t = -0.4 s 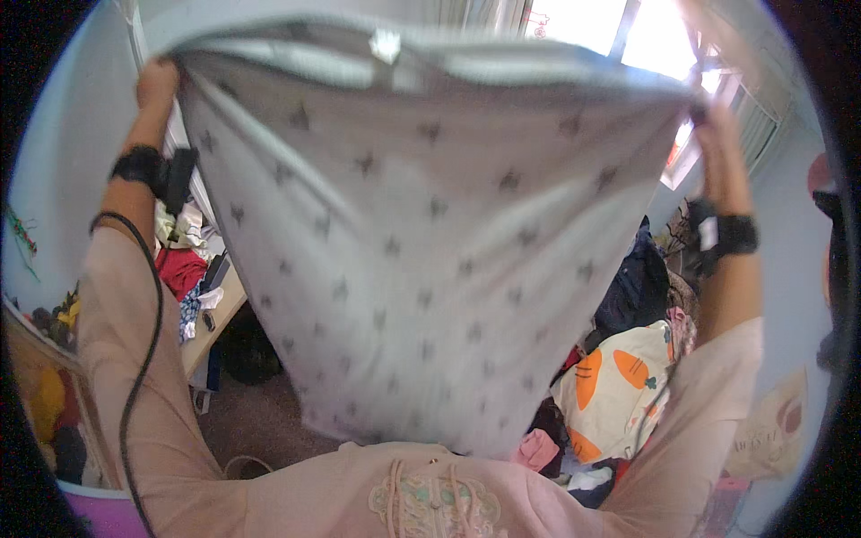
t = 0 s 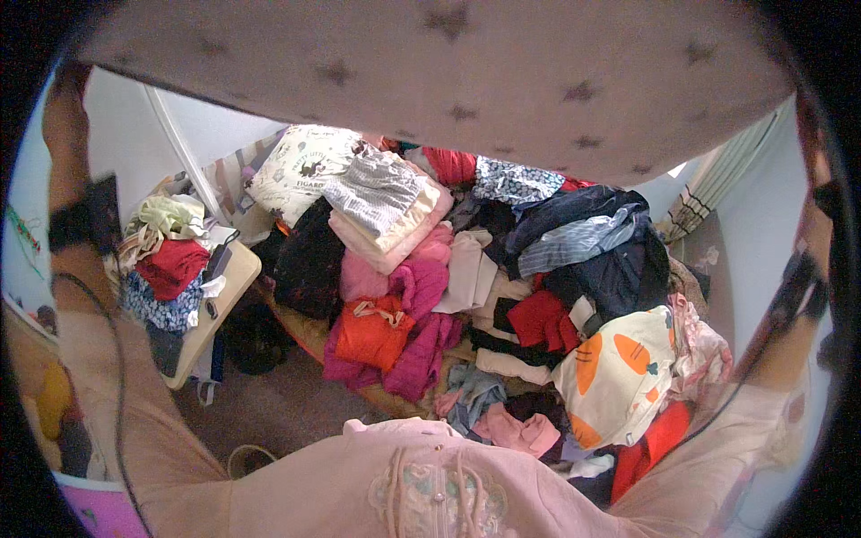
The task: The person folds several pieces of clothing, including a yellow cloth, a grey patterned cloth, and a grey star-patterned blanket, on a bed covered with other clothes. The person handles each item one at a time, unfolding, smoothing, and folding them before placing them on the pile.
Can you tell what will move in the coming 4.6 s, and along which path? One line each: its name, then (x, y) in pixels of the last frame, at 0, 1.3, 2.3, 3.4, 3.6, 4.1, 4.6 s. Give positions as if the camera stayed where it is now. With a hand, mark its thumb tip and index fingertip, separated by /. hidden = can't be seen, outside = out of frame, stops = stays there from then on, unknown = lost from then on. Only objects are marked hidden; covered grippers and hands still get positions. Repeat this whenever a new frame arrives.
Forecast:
grey star-patterned blanket: (457, 81) (413, 279) (430, 225) (415, 235) (419, 261) (407, 245) (375, 229)
left hand: (91, 70)/(90, 60) (269, 306)/(275, 301) (335, 185)/(323, 179) (314, 250)/(319, 249) (324, 279)/(324, 281) (330, 272)/(337, 271) (328, 276)/(342, 272)

